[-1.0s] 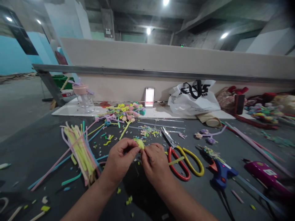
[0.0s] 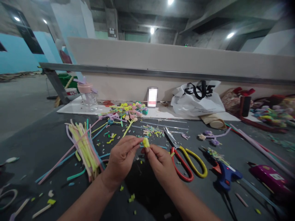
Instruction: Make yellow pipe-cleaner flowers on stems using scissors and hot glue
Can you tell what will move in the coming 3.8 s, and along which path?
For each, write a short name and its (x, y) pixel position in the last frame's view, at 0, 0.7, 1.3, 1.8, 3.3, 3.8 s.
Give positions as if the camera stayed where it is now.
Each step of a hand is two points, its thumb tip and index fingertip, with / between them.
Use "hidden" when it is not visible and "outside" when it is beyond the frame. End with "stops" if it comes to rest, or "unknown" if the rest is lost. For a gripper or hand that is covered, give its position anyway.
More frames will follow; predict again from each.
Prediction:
yellow pipe-cleaner flower on a stem: (146, 144) (144, 145) (143, 146) (143, 145) (139, 140) (140, 142)
left hand: (137, 145)/(144, 140) (134, 149)/(144, 141) (140, 145)/(137, 146) (142, 145)/(138, 146) (142, 144)/(143, 148) (144, 145)/(140, 154)
right hand: (146, 148)/(142, 155) (143, 148)/(141, 155) (144, 150)/(144, 160) (144, 149)/(144, 159) (150, 150)/(147, 151) (149, 149)/(143, 138)

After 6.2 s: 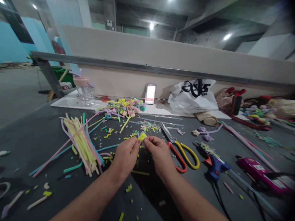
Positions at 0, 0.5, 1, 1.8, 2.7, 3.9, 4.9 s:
yellow pipe-cleaner flower on a stem: (142, 138) (142, 138) (143, 138) (140, 140) (149, 133) (126, 156) (141, 137)
left hand: (139, 142)/(137, 151) (140, 143)/(139, 152) (145, 142)/(144, 150) (144, 142)/(143, 141) (115, 113)/(118, 109) (127, 129)/(129, 124) (139, 139)/(144, 136)
right hand: (144, 139)/(144, 143) (145, 140)/(145, 144) (145, 141)/(143, 146) (141, 143)/(138, 147) (149, 135)/(146, 138) (130, 160)/(128, 164) (142, 139)/(139, 147)

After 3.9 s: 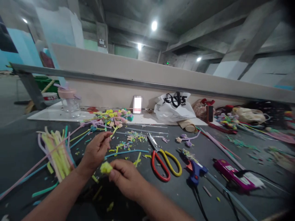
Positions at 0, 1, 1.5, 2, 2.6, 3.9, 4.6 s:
yellow pipe-cleaner flower on a stem: (106, 168) (123, 146) (121, 147) (125, 146) (124, 149) stops
left hand: (110, 139)/(112, 135) (122, 149)/(127, 145) (123, 150)/(126, 151) (119, 143)/(124, 136) (120, 146)/(124, 143) (123, 146)/(123, 148) (120, 148)/(122, 151)
right hand: (110, 171)/(109, 177) (124, 149)/(121, 157) (122, 152)/(119, 160) (126, 148)/(125, 157) (121, 152)/(121, 161) (127, 151)/(128, 160) (126, 152)/(127, 160)

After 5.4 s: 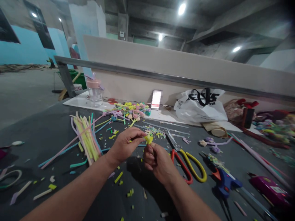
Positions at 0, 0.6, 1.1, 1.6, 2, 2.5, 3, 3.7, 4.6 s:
yellow pipe-cleaner flower on a stem: (149, 141) (147, 142) (147, 142) (148, 141) (147, 142) (149, 140) (147, 138) (144, 134) (149, 139)
left hand: (143, 138)/(147, 138) (139, 143)/(145, 145) (143, 141)/(144, 144) (144, 142)/(144, 146) (143, 141)/(143, 144) (143, 136)/(143, 139) (150, 141)/(154, 143) (145, 137)/(148, 142) (151, 141)/(147, 148)
right hand: (149, 146)/(151, 152) (147, 149)/(149, 153) (148, 147)/(149, 153) (149, 146)/(150, 152) (147, 145)/(148, 154) (150, 144)/(148, 153) (145, 146)/(145, 159) (158, 145)/(154, 141) (156, 144)/(152, 143)

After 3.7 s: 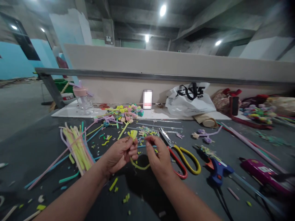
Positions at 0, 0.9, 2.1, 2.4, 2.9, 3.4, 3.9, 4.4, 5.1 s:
yellow pipe-cleaner flower on a stem: (133, 136) (139, 140) (139, 141) (136, 139) (137, 139) (137, 140) (138, 141) (141, 144) (139, 144)
left hand: (135, 138)/(138, 143) (141, 142)/(138, 149) (140, 144)/(138, 151) (137, 143)/(135, 149) (137, 142)/(136, 149) (138, 143)/(137, 149) (138, 144)/(138, 150) (141, 144)/(141, 153) (139, 144)/(136, 152)
right hand: (148, 144)/(144, 141) (146, 144)/(143, 143) (147, 142)/(144, 139) (146, 143)/(140, 138) (145, 145)/(139, 139) (146, 145)/(140, 139) (146, 144)/(142, 142) (147, 144)/(145, 145) (144, 145)/(143, 148)

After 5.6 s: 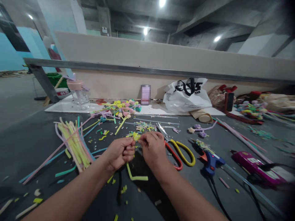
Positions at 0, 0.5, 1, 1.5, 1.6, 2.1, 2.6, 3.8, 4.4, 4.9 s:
yellow pipe-cleaner flower on a stem: (136, 138) (135, 139) (135, 136) (136, 137) (135, 137) (136, 137) (135, 138) (134, 151) (134, 158) (133, 134)
left hand: (135, 140)/(132, 145) (135, 139)/(131, 146) (134, 139)/(133, 145) (135, 140)/(135, 145) (135, 138)/(136, 144) (136, 139)/(137, 145) (135, 139)/(132, 145) (134, 150)/(128, 158) (133, 157)/(128, 165) (133, 136)/(133, 142)
right hand: (141, 139)/(140, 142) (139, 141)/(138, 144) (141, 139)/(140, 139) (141, 140)/(140, 141) (141, 140)/(140, 142) (142, 140)/(140, 142) (143, 138)/(142, 138) (139, 146)/(136, 148) (140, 151)/(138, 156) (137, 143)/(136, 134)

